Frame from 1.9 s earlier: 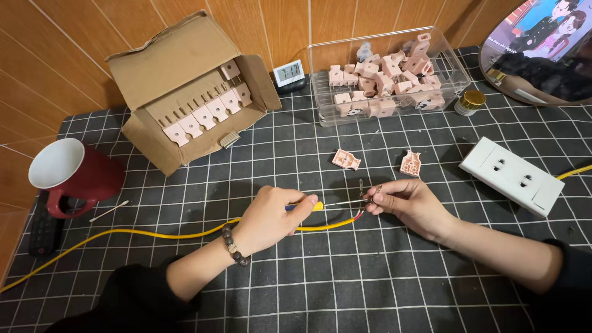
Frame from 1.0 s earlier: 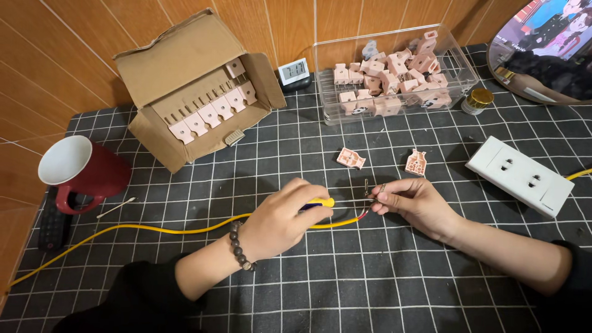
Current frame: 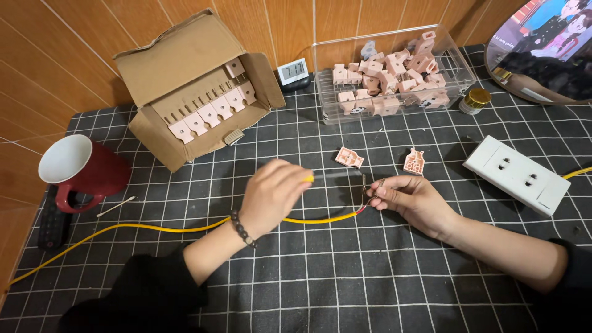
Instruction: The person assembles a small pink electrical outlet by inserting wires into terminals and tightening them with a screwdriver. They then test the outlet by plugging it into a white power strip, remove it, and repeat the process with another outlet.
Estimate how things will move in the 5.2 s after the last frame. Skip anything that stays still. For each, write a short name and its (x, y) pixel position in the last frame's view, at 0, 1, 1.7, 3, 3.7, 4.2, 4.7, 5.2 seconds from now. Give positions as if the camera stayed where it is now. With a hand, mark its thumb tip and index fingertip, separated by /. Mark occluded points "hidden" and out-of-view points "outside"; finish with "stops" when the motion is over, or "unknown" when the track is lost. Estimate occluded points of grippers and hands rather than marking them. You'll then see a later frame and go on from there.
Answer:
yellow-handled screwdriver: (310, 179) (294, 173) stops
yellow cable with metal prongs: (187, 230) (186, 242) (190, 242) (188, 249) (188, 250) (187, 250) (291, 232) (305, 232)
pink plug housing half: (413, 162) (411, 169) (395, 173) (366, 177) (367, 185) (366, 190) stops
left hand: (308, 183)/(312, 173) (334, 225)/(337, 230) (326, 209)/(338, 211) (326, 218)/(345, 206) (332, 223)/(350, 211) (330, 228)/(351, 217) (349, 188)/(351, 181) (361, 186)/(364, 177)
right hand: (376, 191)/(369, 187) (420, 168)/(391, 159) (396, 165)/(379, 170) (368, 191)/(352, 165) (363, 189)/(349, 178) (365, 189)/(347, 185) (361, 188)/(346, 189) (358, 188)/(344, 191)

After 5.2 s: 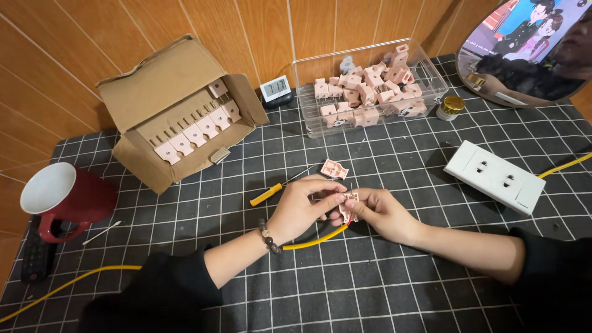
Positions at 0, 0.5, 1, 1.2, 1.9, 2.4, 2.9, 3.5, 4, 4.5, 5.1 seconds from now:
yellow cable with metal prongs: (291, 247) (293, 247) (283, 245) (271, 245) (252, 243) (260, 238) (284, 238) (249, 241) (252, 241) (273, 232) (282, 233)
pink plug housing half: (350, 205) (349, 205) (350, 204) (351, 203) (351, 202) (354, 193) (356, 192) (353, 198) (352, 200) (358, 190) (360, 189)
pink plug housing half: (334, 169) (334, 169) (340, 174) (332, 195) (325, 197) (325, 173) (334, 193) (331, 205) (333, 211) (334, 193) (336, 185)
left hand: (343, 197)/(345, 188) (343, 196)/(340, 171) (323, 193)/(339, 174) (322, 195)/(326, 197) (318, 191)/(323, 192) (316, 172)/(324, 170) (327, 196)/(343, 179) (324, 218)/(344, 191) (323, 221)/(336, 199) (325, 197)/(331, 168) (330, 190)/(335, 167)
right hand: (340, 200)/(328, 203) (336, 206)/(328, 204) (344, 203)/(334, 202) (343, 202)/(333, 203) (345, 200)/(334, 200) (350, 187)/(337, 189) (351, 187)/(339, 192) (345, 194)/(335, 199) (344, 196)/(334, 199) (351, 184)/(339, 190) (354, 185)/(342, 188)

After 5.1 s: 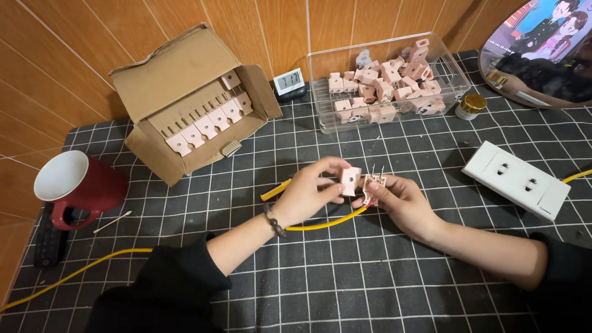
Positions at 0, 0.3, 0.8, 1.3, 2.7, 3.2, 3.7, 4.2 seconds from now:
yellow-handled screwdriver: (281, 188) (281, 188) (281, 188) (281, 188) (281, 188) (281, 188) (300, 161) (325, 159)
yellow cable with metal prongs: (292, 228) (296, 229) (299, 225) (308, 225) (223, 234) (184, 246) (237, 229) (247, 225)
pink plug housing half: (350, 181) (351, 184) (339, 184) (338, 178) (362, 191) (365, 193) (368, 188) (368, 186)
left hand: (343, 187)/(349, 163) (350, 200)/(352, 166) (338, 181)/(341, 174) (336, 193)/(336, 175) (355, 206)/(363, 190) (363, 213)/(369, 183) (290, 163)/(299, 160) (320, 156)/(295, 181)
right hand: (368, 182)/(356, 185) (368, 183)/(357, 186) (369, 181)/(356, 184) (370, 180)/(357, 183) (362, 209)/(349, 182) (356, 199)/(347, 190) (360, 192)/(351, 183) (357, 198)/(349, 182)

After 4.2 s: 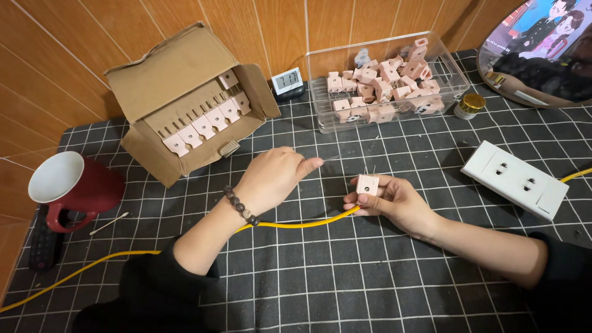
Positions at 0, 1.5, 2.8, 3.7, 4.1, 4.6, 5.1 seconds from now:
yellow-handled screwdriver: (326, 161) (333, 201) hidden (345, 204) (348, 201) hidden hidden
yellow cable with metal prongs: (245, 228) (169, 253) (190, 249) stops
left hand: (319, 157)/(294, 182) (338, 200)/(331, 199) (362, 223)/(352, 194) (358, 217)/(327, 214) (352, 208)/(327, 207) (347, 217)/(346, 221) (354, 216)/(352, 221)

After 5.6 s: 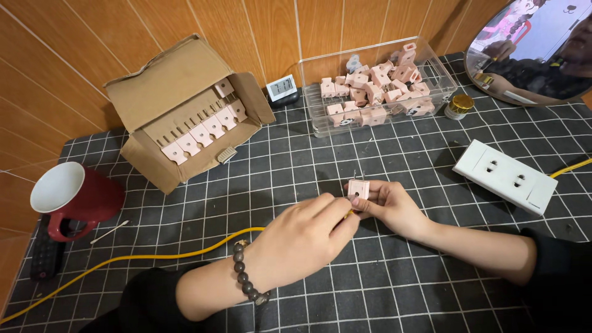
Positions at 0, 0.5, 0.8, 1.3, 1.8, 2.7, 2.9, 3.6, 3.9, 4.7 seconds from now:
yellow-handled screwdriver: hidden (346, 200) (348, 199) (295, 169) (305, 177) (290, 183) stops
yellow cable with metal prongs: (190, 254) (190, 255) (190, 254) (162, 259) (172, 256) (177, 245) (176, 255) (171, 246) (174, 255) (181, 256)
pink plug housing half: (360, 191) (361, 190) (361, 190) (361, 191) (362, 193) (356, 202) (356, 213) (344, 198) (344, 200) (352, 198)
pink plug housing half: (358, 191) (359, 189) (359, 189) (359, 190) (359, 192) (354, 199) (353, 211) (341, 194) (341, 197) (349, 196)
white power strip: (505, 176) (505, 176) (505, 176) (505, 176) (505, 176) (505, 176) (505, 176) (481, 167) (374, 201) (363, 206)
left hand: (347, 216)/(345, 221) (346, 219)/(336, 221) (340, 218)/(333, 228) (283, 173)/(283, 171) (287, 180)/(287, 181) (350, 216)/(356, 187) (352, 225)/(360, 201) (342, 201)/(344, 186) (347, 208)/(345, 186) (357, 206)/(354, 189)
right hand: (353, 202)/(344, 190) (354, 199)/(345, 193) (353, 200)/(345, 195) (351, 194)/(344, 193) (368, 188)/(343, 184) (366, 192)/(353, 215) (372, 200)/(368, 228) (470, 197)/(489, 148) (381, 229)/(367, 177) (366, 234)/(355, 185)

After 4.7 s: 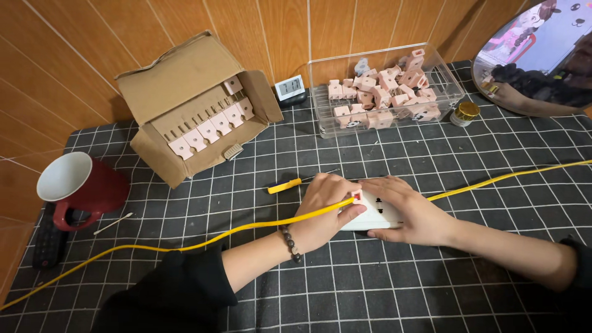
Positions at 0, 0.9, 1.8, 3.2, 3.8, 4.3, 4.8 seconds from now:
left hand: (362, 207)/(359, 190) (358, 233)/(353, 175) stops
right hand: (369, 235)/(360, 186) (374, 232)/(368, 180) (376, 231)/(369, 179) (374, 229)/(363, 182) (372, 229)/(361, 178) (372, 231)/(367, 168) (374, 231)/(370, 168)

